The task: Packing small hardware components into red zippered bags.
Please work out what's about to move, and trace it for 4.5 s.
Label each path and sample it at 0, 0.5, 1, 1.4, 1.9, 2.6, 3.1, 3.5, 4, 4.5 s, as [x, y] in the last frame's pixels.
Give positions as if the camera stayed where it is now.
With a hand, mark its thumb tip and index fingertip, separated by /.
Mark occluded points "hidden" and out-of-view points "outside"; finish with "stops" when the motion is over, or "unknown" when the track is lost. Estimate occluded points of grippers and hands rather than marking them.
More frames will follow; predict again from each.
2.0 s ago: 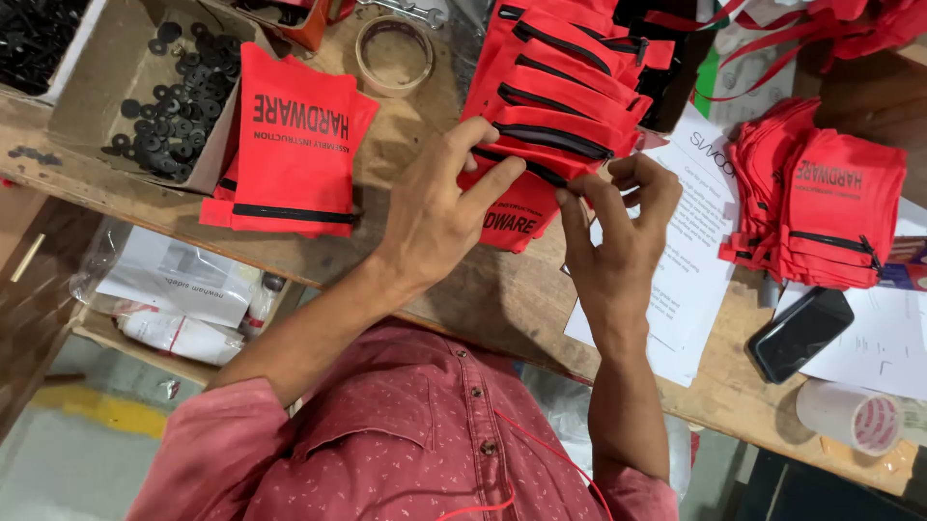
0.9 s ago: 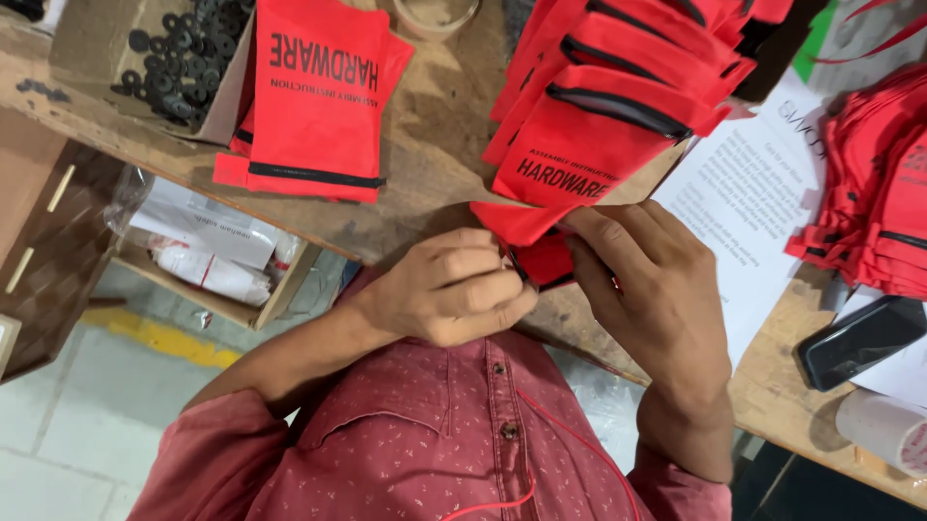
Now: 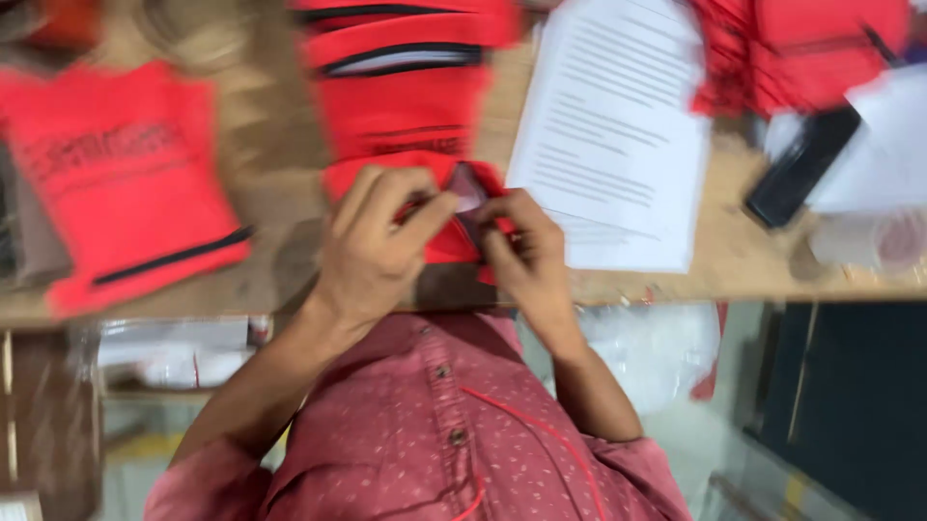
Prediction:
red zippered hardware pouch: [427, 205] [438, 185] [450, 183] [451, 184] [459, 175] [444, 179] stops
clear plastic packets with white contents: hidden hidden hidden hidden hidden [699, 320] [580, 210] [571, 210] [582, 207] [621, 235]
left hand: [425, 217]/[449, 197] [492, 214]/[523, 204] [505, 217]/[526, 213] [504, 218]/[528, 210] [518, 222]/[546, 213] [661, 324]/[697, 268] [565, 214]/[554, 212] [559, 214]/[546, 211] [565, 211]/[558, 202] [586, 212]/[605, 181]
right hand: [494, 235]/[481, 221] [753, 330]/[744, 302] [677, 279]/[680, 275] [673, 288]/[679, 284] [708, 291]/[701, 286] [772, 331]/[760, 327] [673, 255]/[674, 255] [662, 266]/[668, 270] [786, 339]/[772, 343] [696, 263]/[694, 252]

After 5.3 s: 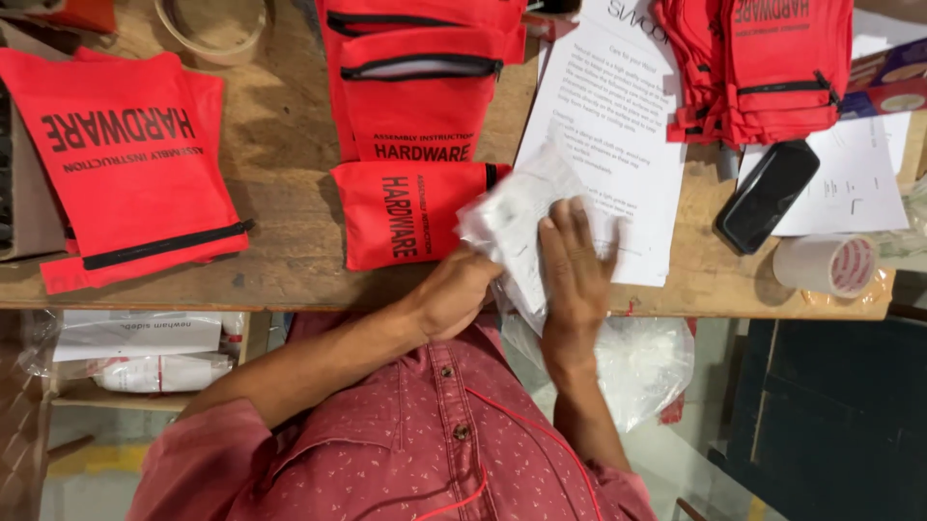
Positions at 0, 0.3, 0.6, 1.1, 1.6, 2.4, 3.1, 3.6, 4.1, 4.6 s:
red zippered hardware pouch: [413, 213] [413, 213] [413, 213] [413, 213] [413, 213] [413, 213] [396, 240] [401, 232] [404, 236] [398, 231]
clear plastic packets with white contents: [524, 217] [523, 223] [556, 227] [512, 313] [486, 309] [559, 251] [498, 265] [492, 269] [486, 281] [501, 276]
left hand: [514, 241]/[541, 220] [511, 242]/[541, 209] [508, 245]/[537, 227] [457, 277]/[478, 267] [435, 293]/[420, 279] [458, 254]/[474, 221] [443, 271]/[472, 261] [457, 266]/[475, 262] [466, 282]/[475, 274] [463, 274]/[478, 272]
right hand: [546, 252]/[549, 220] [533, 268]/[537, 216] [604, 294]/[595, 234] [556, 300]/[544, 281] [505, 329]/[518, 308] [575, 267]/[585, 237] [530, 295]/[511, 264] [516, 304]/[504, 285] [500, 287]/[492, 267] [521, 290]/[522, 273]

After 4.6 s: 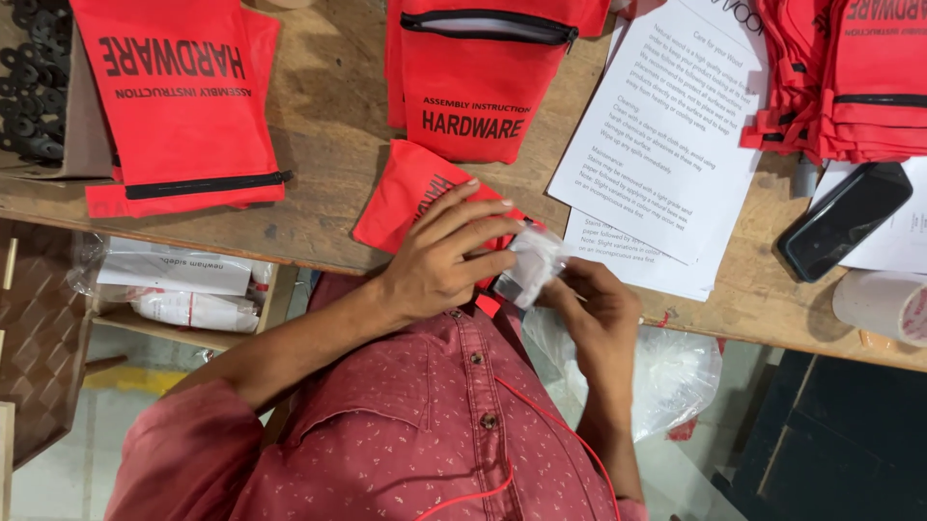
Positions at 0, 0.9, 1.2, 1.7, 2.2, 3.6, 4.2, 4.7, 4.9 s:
red zippered hardware pouch: [432, 205] [440, 215] [459, 216] [439, 212] [426, 219] [227, 138] [162, 140] stops
left hand: [494, 258]/[510, 257] [510, 257]/[534, 231] [519, 247]/[541, 187] [455, 301]/[488, 293] [449, 317]/[452, 311] [146, 274]/[118, 225] [138, 255]/[107, 231] [451, 242]/[475, 237] [478, 250]/[507, 242]
right hand: [551, 282]/[554, 264] [517, 250]/[519, 247] [508, 310]/[507, 291] [497, 297]/[496, 284] [534, 210]/[539, 202] [304, 216]/[302, 176] [253, 260]/[240, 219] [673, 323]/[686, 306] [739, 341]/[750, 329]

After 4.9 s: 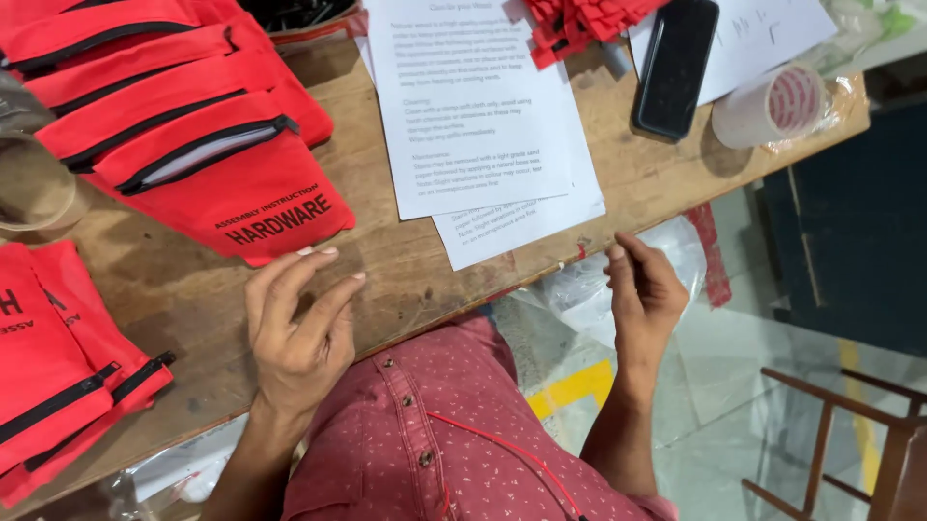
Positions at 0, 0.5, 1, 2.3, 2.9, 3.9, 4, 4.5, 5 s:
clear plastic packets with printed leaflet: hidden hidden hidden hidden hidden [619, 261] [553, 259] [528, 191] [632, 181]
small clear bag with white pad: hidden hidden hidden hidden hidden hidden hidden [488, 222] [503, 139]
left hand: [342, 292]/[356, 275] [352, 292]/[363, 278] [348, 301]/[354, 283] [361, 280]/[372, 267] [365, 286]/[371, 276] [462, 317]/[447, 238] [517, 311]/[492, 189] [438, 215]/[444, 189] [460, 163]/[458, 124]
right hand: [614, 250]/[618, 235] [440, 224]/[462, 160] [430, 205]/[423, 193] [597, 272]/[589, 247] [591, 254]/[594, 250] [733, 240]/[722, 243] [643, 222]/[643, 216] [555, 233]/[568, 221] [621, 224]/[638, 222]

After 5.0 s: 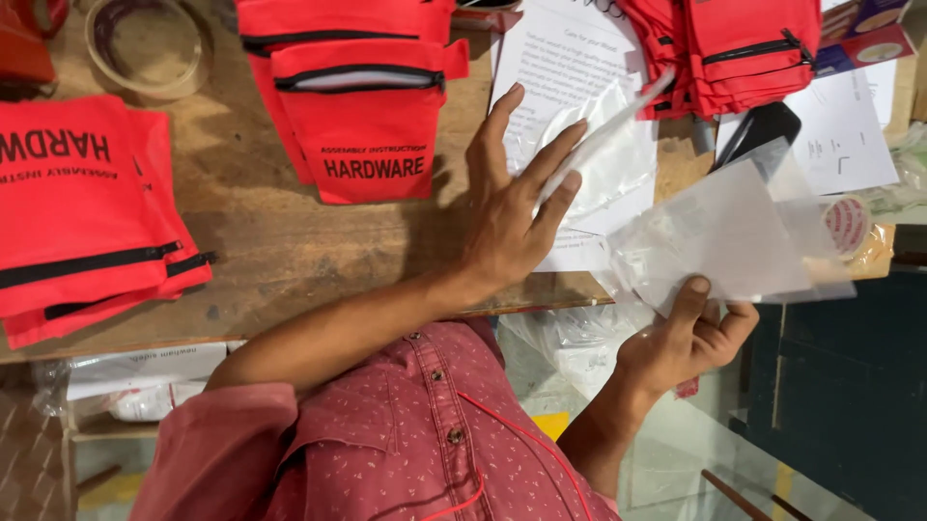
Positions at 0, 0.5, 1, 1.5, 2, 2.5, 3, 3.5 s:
red zippered hardware pouch: [365, 123] [365, 123] [365, 123] [365, 123] [365, 123] [413, 142] [347, 272] [374, 272]
clear plastic packets with printed leaflet: [724, 239] [578, 216] [636, 236] [600, 240] [544, 285] [598, 267] [633, 270] [504, 260]
left hand: [561, 171]/[566, 131] [542, 187]/[577, 180] [530, 182]/[596, 197] [541, 233]/[545, 200] [479, 266]/[500, 262] [387, 129]/[402, 98] [323, 281]/[349, 241] [416, 270]/[431, 264]
right hand: [699, 278]/[715, 282] [634, 236]/[618, 234] [605, 264]/[633, 236] [625, 251]/[624, 225] [587, 332]/[602, 286] [593, 276]/[621, 279] [614, 294]/[663, 268] [517, 274]/[513, 242]

